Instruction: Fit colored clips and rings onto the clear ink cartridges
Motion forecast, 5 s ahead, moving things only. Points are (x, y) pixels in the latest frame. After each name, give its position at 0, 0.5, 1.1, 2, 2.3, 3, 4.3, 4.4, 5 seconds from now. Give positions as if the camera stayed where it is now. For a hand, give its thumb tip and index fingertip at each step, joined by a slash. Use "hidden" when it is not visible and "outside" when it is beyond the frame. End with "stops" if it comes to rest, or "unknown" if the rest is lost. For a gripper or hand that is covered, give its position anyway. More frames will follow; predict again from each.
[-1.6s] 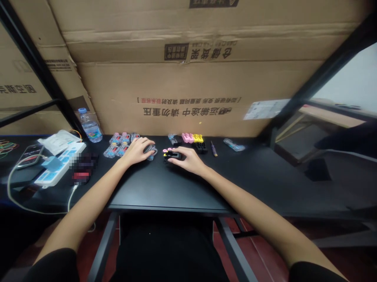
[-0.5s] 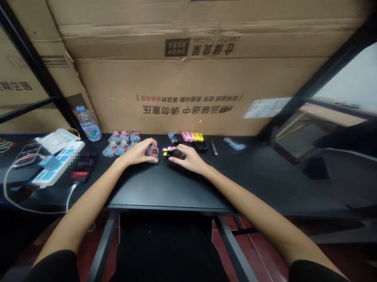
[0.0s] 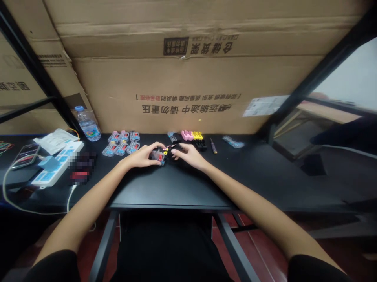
left hand: (161, 164)/(165, 150) (164, 163)/(164, 150) (165, 165)/(164, 152) (92, 137)/(90, 142) (100, 148)/(96, 151) (158, 159)/(159, 143) (163, 163)/(164, 141) (164, 163)/(164, 142) (164, 158)/(161, 138)
right hand: (172, 151)/(169, 149) (172, 155)/(168, 151) (168, 159)/(165, 153) (165, 161)/(163, 151) (166, 162)/(163, 150) (166, 162)/(164, 151) (169, 159)/(166, 152) (169, 159)/(167, 154) (171, 155)/(169, 150)

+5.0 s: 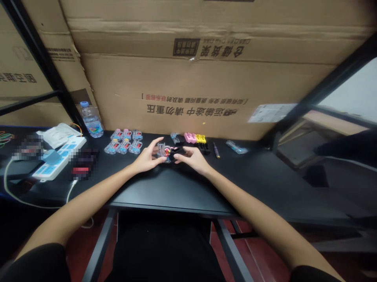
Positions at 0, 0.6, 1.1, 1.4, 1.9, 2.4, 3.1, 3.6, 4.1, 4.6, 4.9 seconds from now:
black cartridge clip: (176, 151) (176, 150) (176, 149) (174, 151) (171, 153) (170, 155) stops
left hand: (166, 159)/(164, 138) (164, 151)/(162, 138) (164, 153)/(163, 141) (165, 156)/(165, 143) (164, 155)/(164, 143) (164, 156)/(164, 144) (164, 158)/(164, 145) stops
right hand: (174, 156)/(172, 151) (175, 153)/(173, 152) (176, 150)/(173, 150) (174, 152)/(171, 151) (172, 155)/(169, 153) (172, 156)/(169, 154) (170, 159)/(169, 158) stops

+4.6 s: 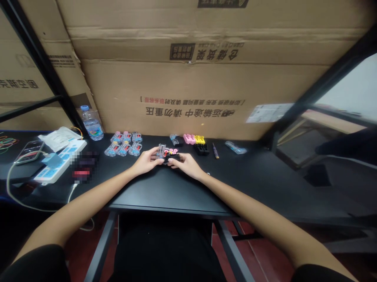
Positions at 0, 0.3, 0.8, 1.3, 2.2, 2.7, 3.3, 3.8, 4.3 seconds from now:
clear ink cartridge: (163, 152) (162, 152) (163, 150) (170, 162) (166, 143) (165, 148) (166, 146) (156, 142) (152, 146)
black cartridge clip: (167, 158) (168, 158) (170, 156) (174, 155) (170, 147) (169, 153) (170, 153) (160, 147) (155, 151)
left hand: (164, 161)/(165, 148) (164, 161)/(164, 148) (164, 159)/(162, 141) (163, 157)/(169, 148) (163, 154)/(160, 156) (167, 161)/(159, 164) (167, 160)/(160, 163) (158, 152)/(152, 158) (153, 152)/(145, 162)
right hand: (168, 160)/(168, 160) (168, 160)/(168, 160) (170, 156)/(170, 155) (173, 153)/(175, 160) (174, 152)/(175, 154) (167, 160)/(172, 162) (167, 160)/(174, 166) (170, 157)/(166, 156) (170, 157)/(168, 159)

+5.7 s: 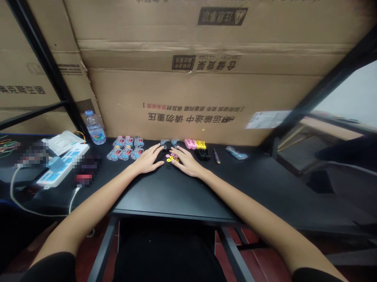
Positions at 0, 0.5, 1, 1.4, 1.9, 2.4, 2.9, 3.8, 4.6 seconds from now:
clear ink cartridge: (137, 154) (137, 154) (139, 154) (150, 157) (152, 157) hidden hidden (155, 161) hidden
black cartridge clip: (203, 154) (203, 154) (203, 154) (194, 155) (183, 157) (171, 158) (164, 160) (162, 153) (164, 161)
left hand: (165, 162)/(165, 147) (167, 162)/(169, 148) (138, 148)/(144, 141) (151, 151)/(154, 147) (154, 157)/(157, 152) (170, 172)/(171, 146) (164, 168)/(167, 152) (156, 149)/(168, 156) (167, 170)/(170, 152)
right hand: (172, 162)/(169, 151) (171, 163)/(167, 155) (171, 163)/(169, 155) (180, 151)/(178, 144) (196, 149)/(198, 153) (174, 153)/(175, 159) (172, 157)/(171, 158) (173, 162)/(171, 163) (172, 161)/(172, 156)

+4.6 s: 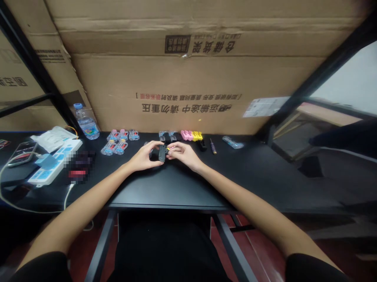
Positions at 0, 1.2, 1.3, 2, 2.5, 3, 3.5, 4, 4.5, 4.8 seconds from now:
left hand: (163, 163)/(165, 145) (162, 162)/(165, 144) (163, 162)/(166, 144) (161, 161)/(167, 146) (162, 163)/(167, 147) (163, 163)/(167, 147) (160, 158)/(163, 142) (157, 156)/(159, 140) (158, 159)/(161, 143) (162, 162)/(166, 147)
right hand: (168, 153)/(168, 149) (169, 151)/(167, 149) (169, 151)/(167, 148) (168, 154)/(168, 148) (167, 154)/(168, 146) (167, 154)/(166, 147) (169, 148)/(168, 147) (166, 162)/(164, 161) (168, 162)/(163, 162) (167, 154)/(165, 152)

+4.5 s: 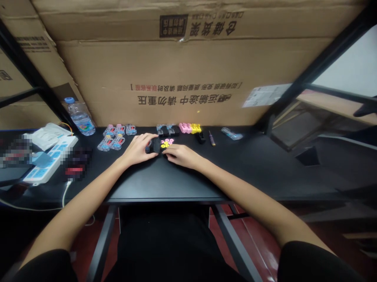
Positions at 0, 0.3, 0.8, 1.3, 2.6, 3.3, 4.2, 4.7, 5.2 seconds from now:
clear ink cartridge: (148, 146) hidden hidden hidden hidden (145, 144) (153, 139) (158, 143) (158, 143)
black cartridge clip: (156, 145) (158, 149) (159, 149) (160, 150) (165, 150) (168, 143) (164, 145) (168, 144) (169, 144)
left hand: (157, 153)/(159, 137) (160, 156)/(164, 141) (160, 156)/(165, 142) (161, 157)/(166, 142) (158, 154)/(163, 131) (148, 147)/(144, 138) (158, 147)/(155, 145) (162, 152)/(161, 148) (162, 150)/(162, 147)
right hand: (167, 156)/(161, 156) (165, 148)/(163, 146) (164, 148)/(164, 147) (164, 147)/(166, 143) (164, 150)/(163, 147) (165, 149)/(162, 139) (165, 147)/(165, 140) stops

